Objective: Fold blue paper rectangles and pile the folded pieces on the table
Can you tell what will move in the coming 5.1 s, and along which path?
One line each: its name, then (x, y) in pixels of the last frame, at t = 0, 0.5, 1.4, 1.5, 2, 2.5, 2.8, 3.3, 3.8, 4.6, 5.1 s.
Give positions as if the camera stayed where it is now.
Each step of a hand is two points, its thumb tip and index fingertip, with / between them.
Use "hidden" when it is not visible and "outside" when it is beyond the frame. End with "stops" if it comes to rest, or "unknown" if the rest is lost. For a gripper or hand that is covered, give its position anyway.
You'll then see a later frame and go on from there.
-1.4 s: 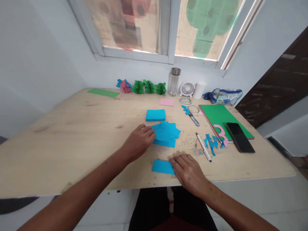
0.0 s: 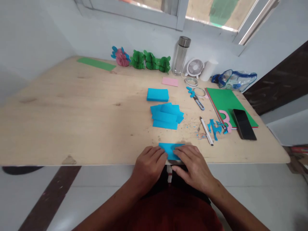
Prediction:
left hand: (165, 158)/(168, 159) (160, 156)/(163, 146) (171, 169)/(174, 157) (171, 169)/(174, 157) (171, 168)/(174, 157) (172, 167)/(174, 155) (172, 168)/(175, 157) (173, 168)/(176, 156) (172, 169)/(175, 157) (171, 174)/(172, 155) (164, 168)/(168, 153)
right hand: (174, 165)/(173, 156) (177, 149)/(176, 149) (174, 146)/(174, 147) (174, 146)/(174, 147) (174, 145)/(174, 147) (175, 145)/(175, 146) (180, 159)/(176, 151) (183, 166)/(179, 156) (181, 168)/(177, 156) (180, 168)/(176, 157) (190, 167)/(185, 157)

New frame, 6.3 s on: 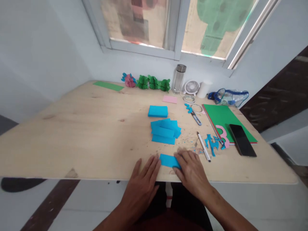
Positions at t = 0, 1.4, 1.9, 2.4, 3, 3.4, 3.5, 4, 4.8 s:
blue paper rectangle: (171, 161) (162, 124) (163, 123) (162, 122) (161, 122) (161, 122) (161, 122) hidden hidden
blue paper rectangle: (158, 110) (158, 110) (158, 110) (158, 110) (159, 110) (159, 110) (159, 111) (162, 117) (167, 126)
left hand: (161, 183)/(162, 163) (164, 147)/(167, 133) (161, 132)/(166, 130) (158, 118)/(159, 114) (158, 118)/(158, 113) (157, 116)/(157, 111) (157, 115)/(157, 110) (161, 124)/(159, 124) (159, 133)/(162, 133)
right hand: (176, 168)/(174, 156) (166, 128)/(165, 125) (166, 124)/(166, 122) (165, 126)/(164, 124) (164, 129)/(163, 126) (163, 129)/(163, 126) (163, 129)/(163, 127) (163, 130)/(164, 129) (171, 137)/(170, 128)

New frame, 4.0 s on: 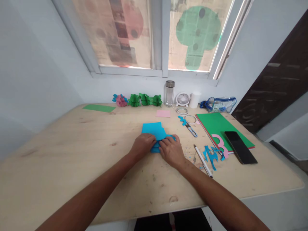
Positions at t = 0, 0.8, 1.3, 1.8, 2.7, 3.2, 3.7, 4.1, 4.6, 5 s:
blue paper rectangle: (156, 133) (161, 145) (164, 187) (166, 183) stops
left hand: (156, 142)/(153, 142) (154, 154)/(157, 153) (159, 203)/(164, 201) (152, 190)/(155, 186) (166, 211)/(168, 193) stops
right hand: (159, 148)/(160, 147) (167, 157)/(165, 147) (174, 197)/(168, 191) (176, 186)/(175, 191) (172, 176)/(173, 179) stops

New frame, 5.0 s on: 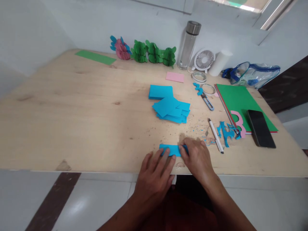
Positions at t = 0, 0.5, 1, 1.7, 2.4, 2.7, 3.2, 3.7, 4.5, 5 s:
right hand: (181, 145)/(182, 149) (181, 144)/(182, 148) (181, 144)/(182, 147) (181, 144)/(182, 148) (181, 144)/(182, 147) (181, 144)/(183, 147) (181, 144)/(182, 147) (181, 144)/(182, 147) (181, 164)/(176, 153) (194, 170)/(190, 160)

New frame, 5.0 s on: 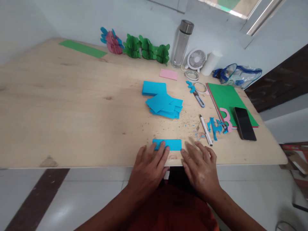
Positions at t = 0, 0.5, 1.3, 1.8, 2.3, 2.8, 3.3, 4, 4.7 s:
blue paper rectangle: (167, 145) (167, 144) (168, 144) (168, 145) (167, 146) (167, 148) (168, 149) (165, 106) (170, 111)
left hand: (168, 166)/(170, 149) (166, 166)/(168, 150) (170, 174)/(170, 153) (154, 173)/(154, 152) (162, 168)/(166, 146) (156, 155)/(164, 144) (156, 152)/(165, 141) (148, 94)/(149, 90) (152, 95)/(150, 90)
right hand: (185, 162)/(182, 153) (171, 164)/(170, 149) (169, 166)/(167, 151) (184, 168)/(183, 153) (167, 167)/(171, 144) (177, 152)/(172, 140) (177, 151)/(174, 146) (172, 111)/(170, 103) (176, 147)/(172, 138)

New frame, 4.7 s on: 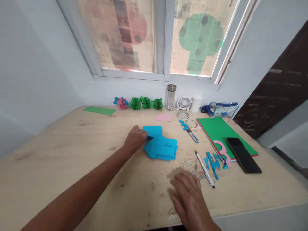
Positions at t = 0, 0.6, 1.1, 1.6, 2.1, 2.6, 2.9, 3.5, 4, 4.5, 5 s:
blue paper rectangle: (153, 131) (149, 132) (147, 130) (141, 139) (163, 197) (165, 198) (165, 196) stops
blue paper rectangle: hidden hidden (150, 132) (146, 134) (141, 140) stops
left hand: (150, 139)/(149, 134) (144, 139)/(144, 134) (142, 136)/(138, 140) (139, 140)/(137, 143) (166, 205)/(169, 211) (156, 204)/(158, 201) (154, 202)/(156, 191) (171, 229)/(170, 203) stops
right hand: (175, 194)/(170, 183) (154, 162)/(155, 153) (155, 163)/(156, 155) (156, 162)/(157, 156) (179, 207)/(170, 193) (177, 199)/(177, 201) (176, 192)/(177, 193) (175, 192)/(174, 186) stops

